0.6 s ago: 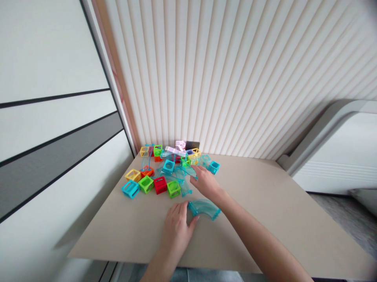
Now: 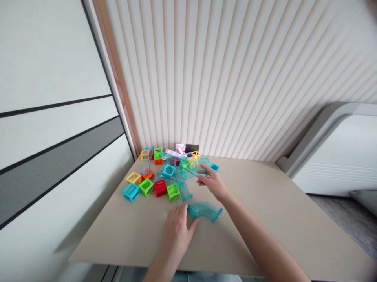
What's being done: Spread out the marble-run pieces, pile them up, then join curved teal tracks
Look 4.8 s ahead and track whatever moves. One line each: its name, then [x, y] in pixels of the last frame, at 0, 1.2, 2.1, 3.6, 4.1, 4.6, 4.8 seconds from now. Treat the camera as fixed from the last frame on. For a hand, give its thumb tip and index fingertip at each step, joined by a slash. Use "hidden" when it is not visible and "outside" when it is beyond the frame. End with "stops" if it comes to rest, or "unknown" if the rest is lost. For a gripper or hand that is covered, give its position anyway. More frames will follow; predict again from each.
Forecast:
wavy translucent teal track: [195, 172] [220, 189] [228, 188] [233, 191] stops
curved translucent teal track: [173, 178] [173, 178] [173, 178] [173, 178] [173, 178] [178, 171] [186, 172]
teal cube frame block: [169, 171] [169, 171] [169, 171] [169, 171] [169, 171] [171, 168] [177, 170]
left hand: [193, 216]/[188, 205] [196, 216]/[189, 205] [194, 216]/[189, 205] [195, 216]/[191, 206] [180, 206]/[183, 198] [172, 192]/[164, 178] [173, 189]/[164, 175]
right hand: [198, 176]/[198, 165] [228, 196]/[219, 191] [234, 193]/[227, 182] [218, 186]/[212, 178] [175, 183]/[176, 186] [185, 168]/[183, 173] [193, 165]/[190, 173]

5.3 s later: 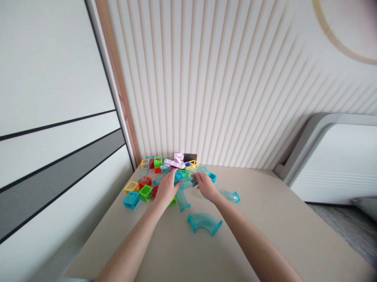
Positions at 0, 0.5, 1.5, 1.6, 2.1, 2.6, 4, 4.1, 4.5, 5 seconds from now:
curved translucent teal track: [188, 181] [212, 175] [201, 190] [202, 190] [204, 197] [206, 205] [205, 214] [205, 215] [205, 218] [204, 219]
left hand: [181, 180]/[179, 169] [177, 177]/[178, 175] [195, 190]/[194, 181] [195, 191]/[194, 181] [198, 203]/[196, 189] [203, 217]/[199, 201] [193, 223]/[193, 209] [194, 224]/[193, 210] [195, 225]/[194, 211] [194, 228]/[189, 207]
right hand: [194, 172]/[192, 179] [218, 176]/[213, 177] [215, 200]/[210, 192] [215, 200]/[210, 190] [217, 199]/[216, 187] [221, 205]/[221, 189] [213, 225]/[210, 213] [213, 226]/[210, 213] [214, 229]/[213, 215] [213, 230]/[216, 210]

